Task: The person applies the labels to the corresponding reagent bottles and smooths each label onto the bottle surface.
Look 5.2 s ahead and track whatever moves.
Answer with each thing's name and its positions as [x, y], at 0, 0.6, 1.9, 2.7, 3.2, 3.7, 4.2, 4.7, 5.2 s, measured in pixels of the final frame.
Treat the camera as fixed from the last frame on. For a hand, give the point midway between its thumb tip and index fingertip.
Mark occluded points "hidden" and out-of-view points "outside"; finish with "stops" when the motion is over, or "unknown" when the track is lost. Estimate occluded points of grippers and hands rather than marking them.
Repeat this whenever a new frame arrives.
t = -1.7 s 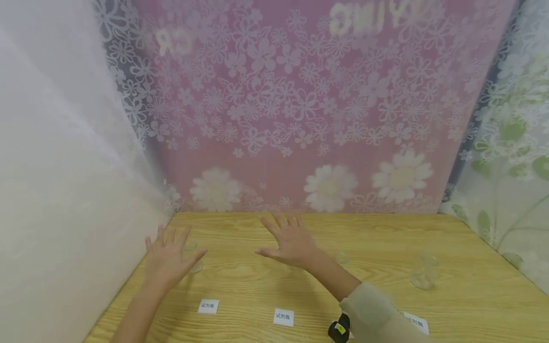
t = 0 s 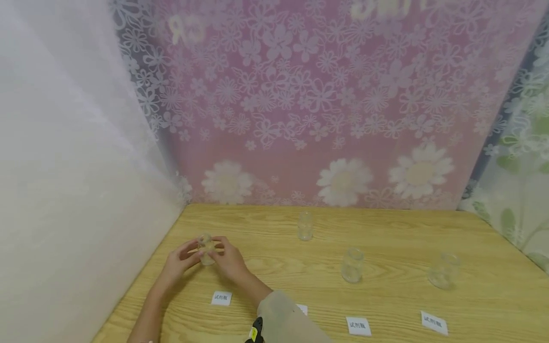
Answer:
small clear glass bottle: [207, 251] [214, 253] [227, 263] stops
left hand: [208, 245] [215, 249] [228, 257] [222, 285] [224, 295] [225, 294] [225, 293] [224, 290] [226, 284]
right hand: [216, 245] [224, 247] [237, 257] [235, 281] [232, 298] [233, 298] [233, 296] [234, 291] [236, 284]

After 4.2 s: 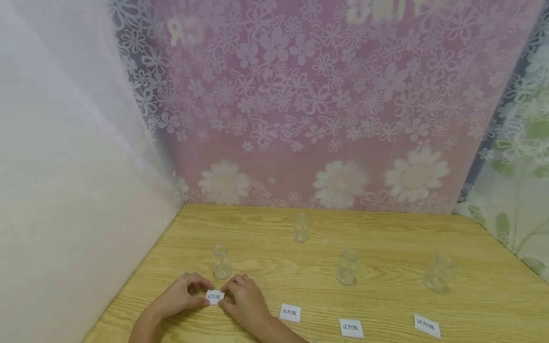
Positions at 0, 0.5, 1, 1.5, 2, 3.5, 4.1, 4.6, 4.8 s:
left hand: [219, 293] [218, 290] [220, 284] [217, 283] [218, 287] [221, 287] [221, 287] [216, 284] [215, 283]
right hand: [227, 296] [228, 291] [230, 284] [233, 282] [232, 280] [223, 290] [226, 289] stops

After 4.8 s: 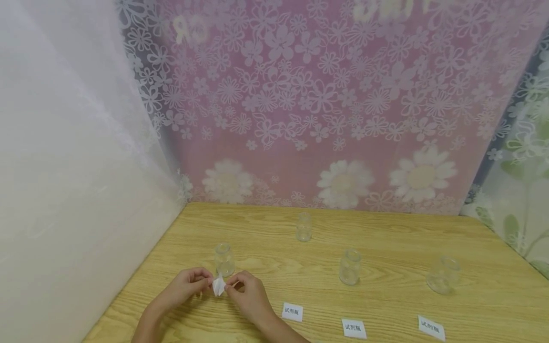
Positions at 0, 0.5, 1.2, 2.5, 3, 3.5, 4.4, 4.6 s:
white printed label: [220, 286] [219, 286] [223, 282] [222, 283] [222, 282] [225, 282] [228, 281] [229, 278]
white label backing paper: hidden [211, 284] [204, 284] [197, 281] stops
left hand: [218, 280] [215, 275] [207, 274] [201, 272] [203, 266] [226, 278] [231, 284] [230, 281]
right hand: [231, 286] [232, 286] [239, 283] [238, 284] [238, 283] [240, 283] [236, 277] [240, 274]

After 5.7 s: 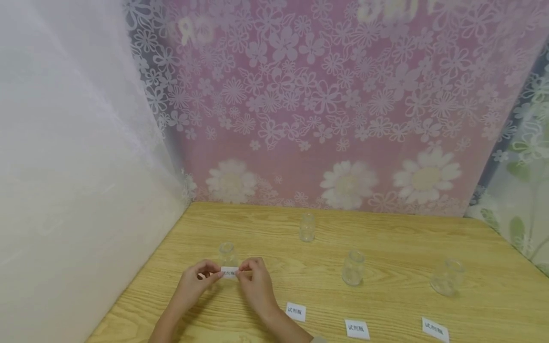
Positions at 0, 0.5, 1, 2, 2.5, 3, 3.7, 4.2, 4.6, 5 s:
left hand: [228, 271] [226, 271] [225, 271] [226, 267] [226, 266] [225, 264] [226, 257] stops
right hand: [243, 271] [241, 271] [240, 270] [240, 266] [240, 266] [242, 265] [236, 257] [234, 260] [240, 258] [236, 260]

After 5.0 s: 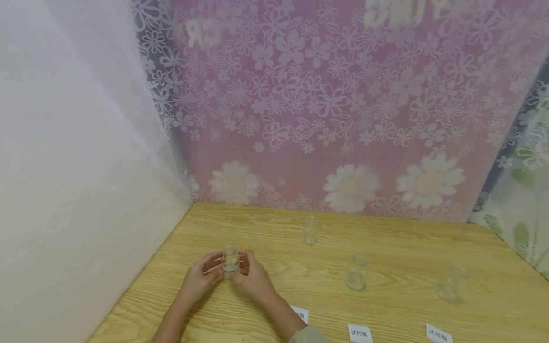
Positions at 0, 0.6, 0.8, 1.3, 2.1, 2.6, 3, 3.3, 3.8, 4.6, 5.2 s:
small clear glass bottle: [310, 231] [310, 231] [310, 231] [310, 231] [310, 231] [310, 231] [310, 231] [310, 231] [310, 230] [308, 234] [305, 241]
left hand: [230, 261] [231, 263] [231, 263] [230, 262] [230, 259] [227, 254] [262, 228] [293, 226] [308, 225] [311, 229] [307, 236]
right hand: [238, 262] [237, 265] [239, 264] [242, 263] [241, 262] [261, 250] [305, 224] [322, 227] [324, 227] [319, 230] [316, 237]

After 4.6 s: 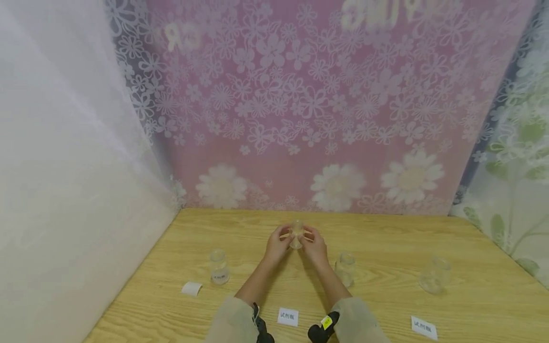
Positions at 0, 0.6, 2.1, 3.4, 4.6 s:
small clear glass bottle: [296, 234] [293, 241] [281, 259] [280, 270] [280, 270]
left hand: [299, 230] [295, 237] [283, 254] [282, 264] [290, 315]
right hand: [307, 230] [304, 238] [293, 255] [291, 265] [297, 317]

